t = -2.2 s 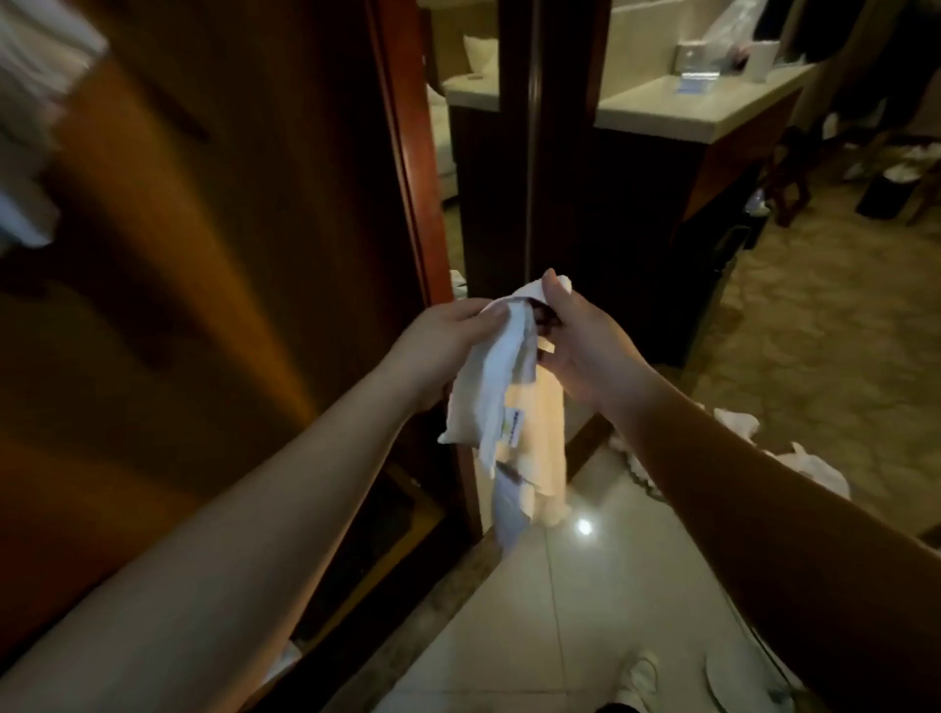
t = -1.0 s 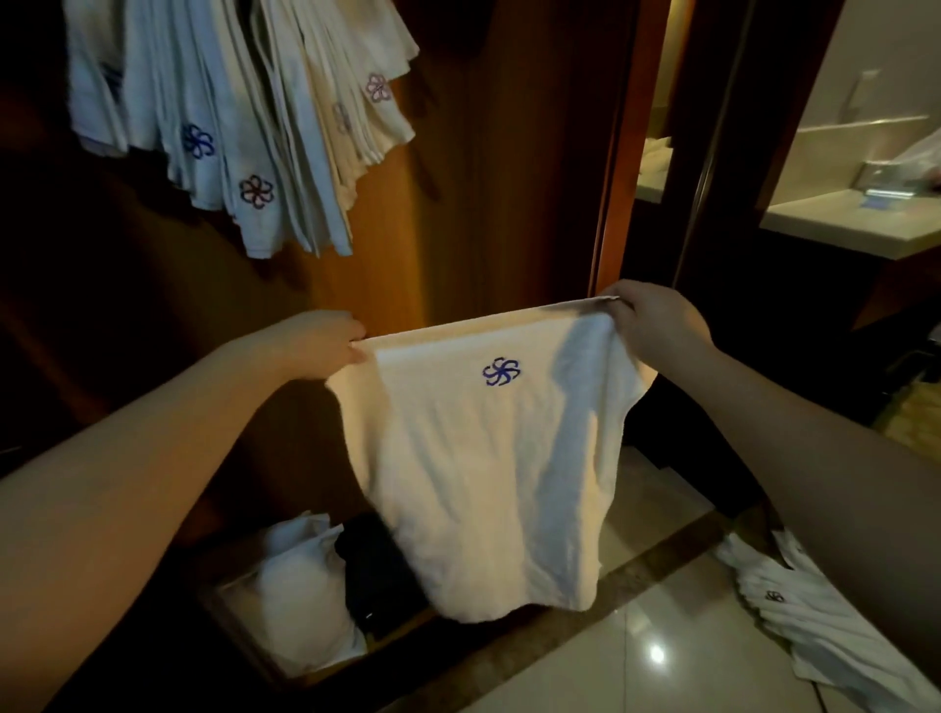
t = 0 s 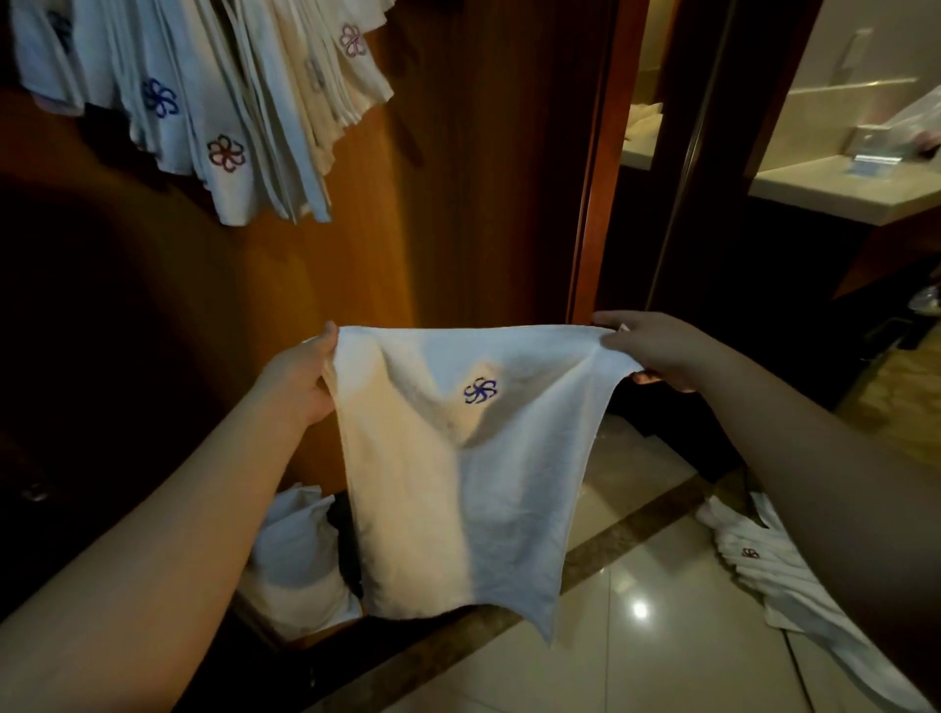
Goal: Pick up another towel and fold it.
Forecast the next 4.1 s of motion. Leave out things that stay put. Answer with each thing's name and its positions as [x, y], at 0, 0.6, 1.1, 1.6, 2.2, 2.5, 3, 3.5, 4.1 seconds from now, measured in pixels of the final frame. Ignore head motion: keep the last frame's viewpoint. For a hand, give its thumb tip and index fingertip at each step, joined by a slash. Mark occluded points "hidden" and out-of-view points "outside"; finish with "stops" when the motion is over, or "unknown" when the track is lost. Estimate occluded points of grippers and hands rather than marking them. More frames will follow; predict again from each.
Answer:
white towel with blue flower: [463, 463] [488, 517] [478, 518] [476, 525] [462, 547] [434, 541] [438, 476] [443, 461] [525, 470]
left hand: [342, 323]/[356, 342] [425, 381]/[452, 394] [441, 371]/[482, 400] [416, 355]/[471, 380] [454, 421]/[475, 428] [422, 401]/[446, 404] [375, 364]/[394, 359] [385, 349]/[405, 341] [420, 339]/[451, 334]
right hand: [602, 340]/[588, 318] [473, 437]/[456, 422] [444, 413]/[449, 417] [424, 407]/[439, 401] [457, 418]/[480, 442] [474, 431]/[477, 430] [531, 413]/[529, 388] [557, 345]/[567, 342] [634, 299]/[638, 271]

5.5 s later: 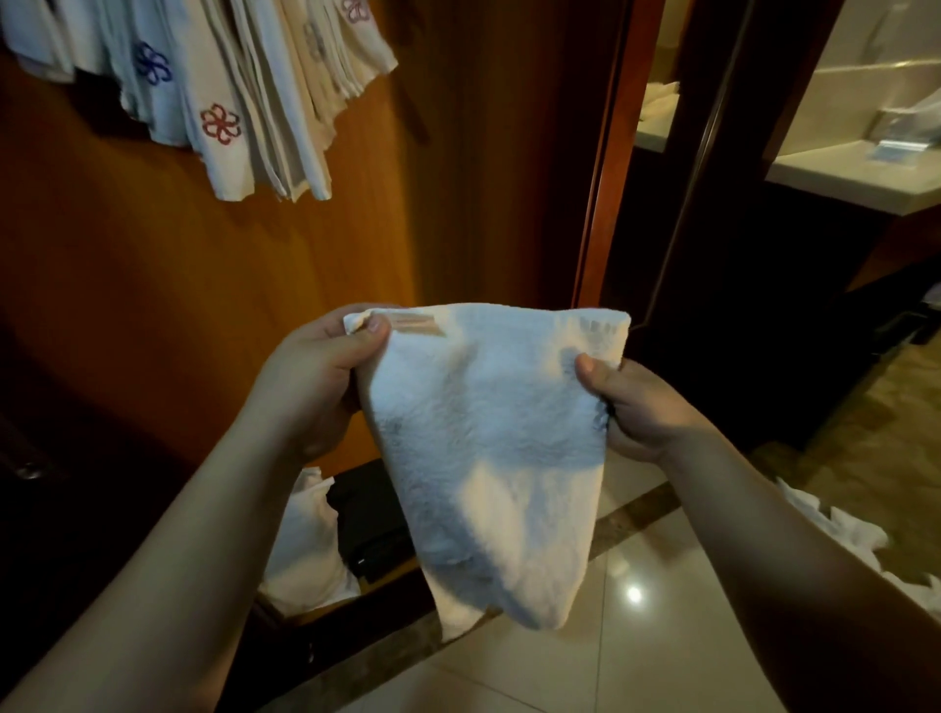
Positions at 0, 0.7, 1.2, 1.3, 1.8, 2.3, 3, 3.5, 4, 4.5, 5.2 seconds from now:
white towel with blue flower: [497, 448] [484, 478] [463, 483] [461, 470] [463, 530] [493, 555] [587, 446] [550, 389] [532, 362] [555, 325] [528, 363]
left hand: [378, 324]/[402, 317] [364, 363]/[394, 348] [407, 435]/[425, 423] [437, 459]/[441, 428] [452, 454]/[473, 444] [473, 421]/[478, 455] [563, 337]/[566, 322] [551, 218]/[530, 222] [527, 115]/[501, 131] [481, 55]/[471, 82] [424, 125]/[401, 155]
right hand: [571, 367]/[534, 362] [560, 343]/[527, 350] [498, 429]/[480, 426] [470, 447]/[450, 435] [448, 482]/[435, 448] [471, 489]/[477, 434] [589, 276]/[541, 288] [573, 381]/[584, 348] [545, 320]/[516, 309] [594, 259]/[582, 232] [581, 397]/[527, 389]

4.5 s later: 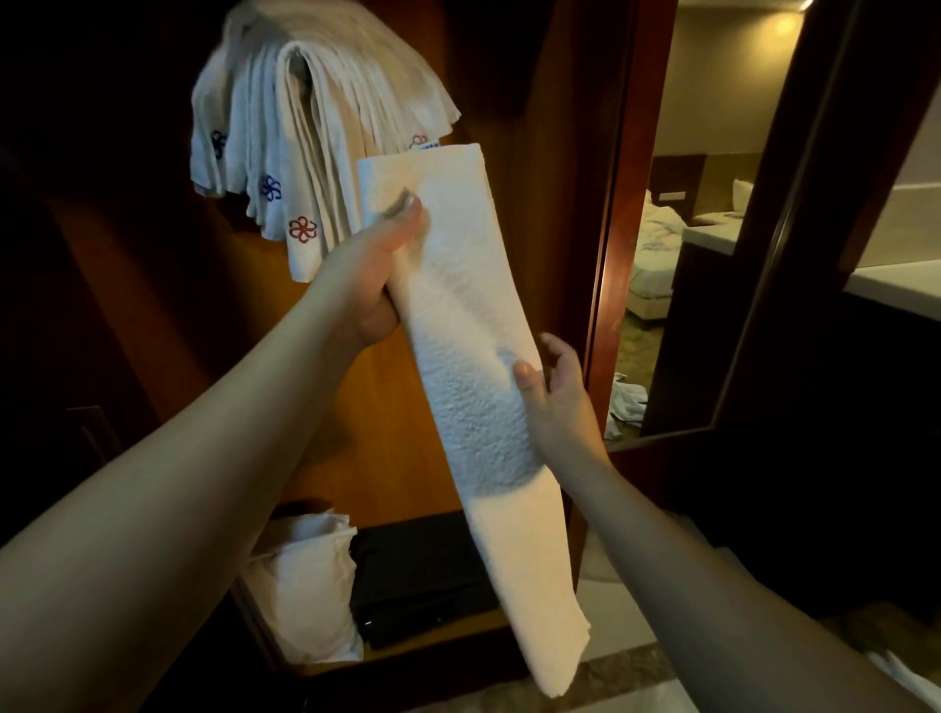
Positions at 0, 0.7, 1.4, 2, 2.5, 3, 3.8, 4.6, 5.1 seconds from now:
white towel with blue flower: [482, 412] [477, 441] [519, 440] [516, 349] [491, 219] [450, 139] [280, 26] [278, 37] [272, 34]
left hand: [424, 208]/[429, 221] [420, 242]/[405, 262] [444, 338]/[496, 384] [504, 360]/[506, 367] [497, 300]/[544, 294] [394, 172]/[412, 175] [220, 1]/[250, 35] [236, 36]/[252, 58] [218, 97]/[250, 112]
right hand: [512, 360]/[529, 335] [505, 482]/[481, 468] [554, 338]/[519, 350] [578, 262]/[557, 278] [527, 165]/[529, 199] [524, 125]/[522, 163] [376, 10]/[369, 53] [346, 16]/[357, 49] [380, 85]/[390, 127]

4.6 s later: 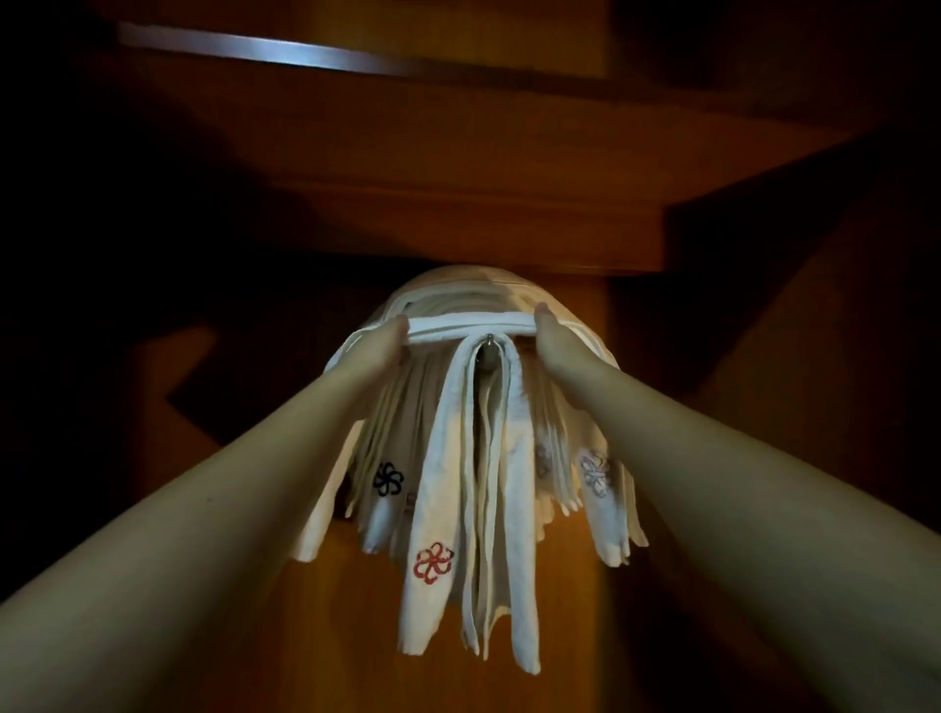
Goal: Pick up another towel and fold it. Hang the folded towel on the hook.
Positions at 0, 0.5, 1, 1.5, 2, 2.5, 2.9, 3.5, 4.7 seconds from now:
white towel with blue flower: [470, 323] [480, 325] [504, 340] hidden hidden hidden hidden hidden hidden
left hand: [406, 317]/[411, 335] [367, 384]/[397, 396] [521, 679]/[499, 666] outside unknown
right hand: [539, 300]/[528, 328] [579, 375]/[561, 412] [682, 651]/[660, 655] outside unknown

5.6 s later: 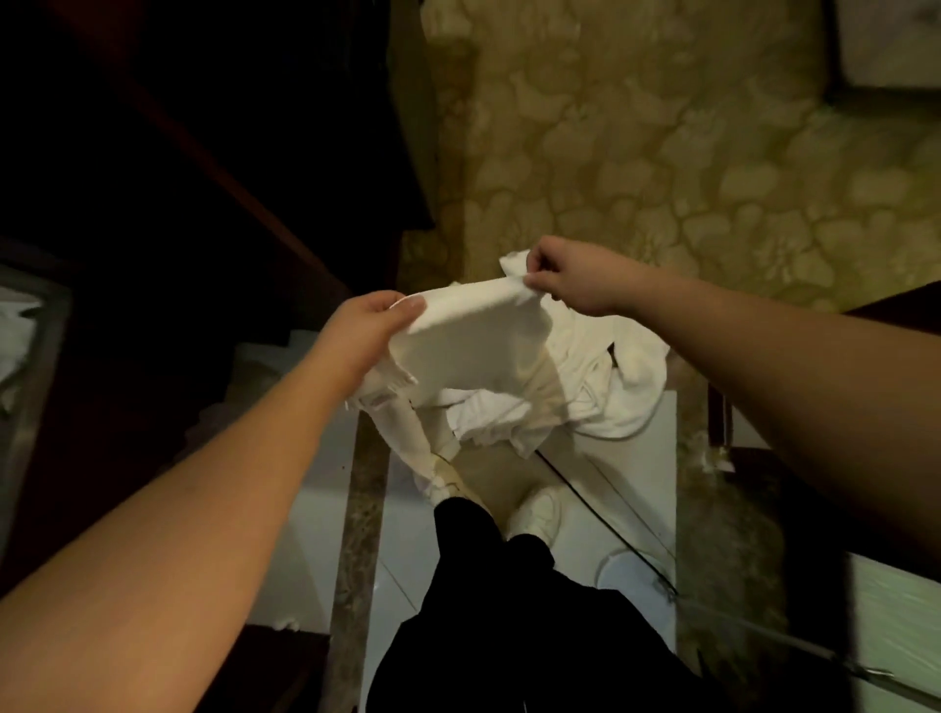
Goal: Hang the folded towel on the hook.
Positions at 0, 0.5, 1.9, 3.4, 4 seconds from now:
white towel with red flower: [463, 341] [400, 556] hidden hidden hidden
left hand: [424, 297]/[429, 310] [121, 382]/[188, 381] unknown
right hand: [523, 274]/[532, 278] [297, 269]/[297, 303] unknown

